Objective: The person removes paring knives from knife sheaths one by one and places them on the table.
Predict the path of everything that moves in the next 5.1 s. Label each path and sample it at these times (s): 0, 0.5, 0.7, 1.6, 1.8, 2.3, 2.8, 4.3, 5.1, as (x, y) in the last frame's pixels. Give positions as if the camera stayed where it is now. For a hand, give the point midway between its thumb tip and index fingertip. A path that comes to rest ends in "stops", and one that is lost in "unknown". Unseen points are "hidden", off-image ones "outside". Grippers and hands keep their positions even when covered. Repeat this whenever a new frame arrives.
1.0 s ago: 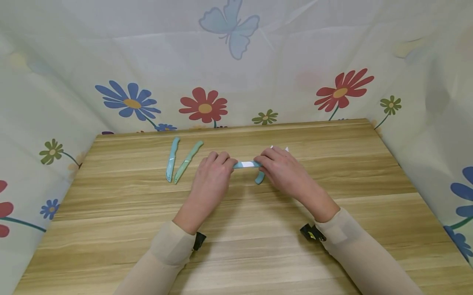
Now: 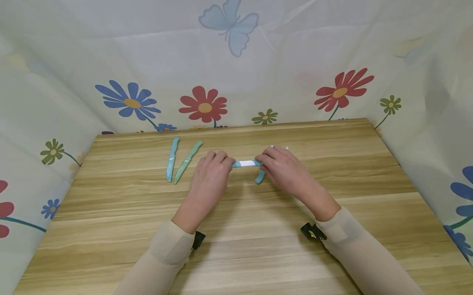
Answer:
blue paring knife: (238, 164) (237, 163) (236, 163) (235, 163) (235, 163) (234, 163) (234, 164) (229, 157) (232, 152)
blue knife sheath: (259, 163) (260, 162) (259, 162) (263, 162) (263, 162) (264, 163) (265, 162) (270, 157) (262, 153)
left hand: (228, 165) (226, 164) (225, 164) (223, 164) (223, 164) (221, 164) (220, 165) (217, 164) (220, 160)

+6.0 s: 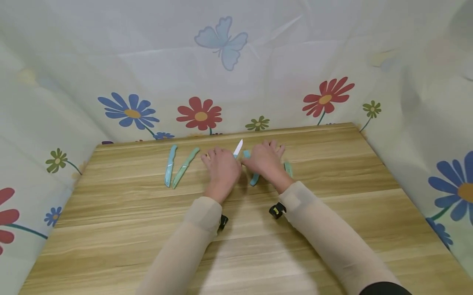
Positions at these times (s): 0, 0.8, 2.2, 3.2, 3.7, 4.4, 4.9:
blue paring knife: (235, 155) (237, 159) (244, 160) (244, 162) (243, 162) (240, 156) (240, 156)
blue knife sheath: (248, 155) (247, 159) (248, 162) stops
left hand: (227, 162) (231, 166) (235, 167) (234, 167) (231, 165) (218, 158) (204, 153)
right hand: (244, 163) (244, 165) (244, 166) (245, 168) (244, 166) (240, 164) (231, 166)

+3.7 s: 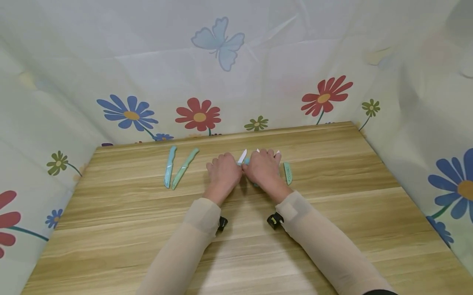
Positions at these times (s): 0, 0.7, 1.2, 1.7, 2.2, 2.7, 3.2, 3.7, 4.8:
green paring knife: (188, 161) (188, 161) (188, 161) (188, 161) hidden hidden hidden (197, 166) (199, 162)
green knife sheath: (179, 176) (179, 176) hidden hidden hidden hidden (189, 173) (204, 180) (208, 175)
left hand: (230, 165) (217, 158) (203, 153) (193, 152) (192, 153) (192, 152) (191, 154) stops
right hand: (244, 166) (239, 164) (230, 167) (220, 171) (215, 174) (214, 175) (212, 178) (205, 185) (212, 183)

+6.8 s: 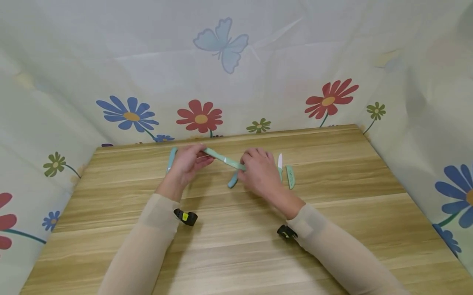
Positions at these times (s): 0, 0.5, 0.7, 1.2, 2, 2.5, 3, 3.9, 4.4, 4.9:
green paring knife: (222, 158) (227, 159) (228, 161) (232, 163) (234, 163) (234, 162) (235, 162) (235, 163) (238, 166) (238, 168)
green knife sheath: (236, 165) (244, 163) (245, 163) (248, 164) (249, 162) (250, 161) (250, 161) (250, 162) (250, 166) (248, 167)
left hand: (204, 147) (206, 152) (206, 154) (208, 159) (210, 160) (213, 155) (227, 163) (225, 164) (228, 166) (229, 167)
right hand: (236, 168) (244, 165) (245, 165) (248, 164) (249, 163) (250, 161) (250, 161) (250, 162) (243, 165) (243, 168)

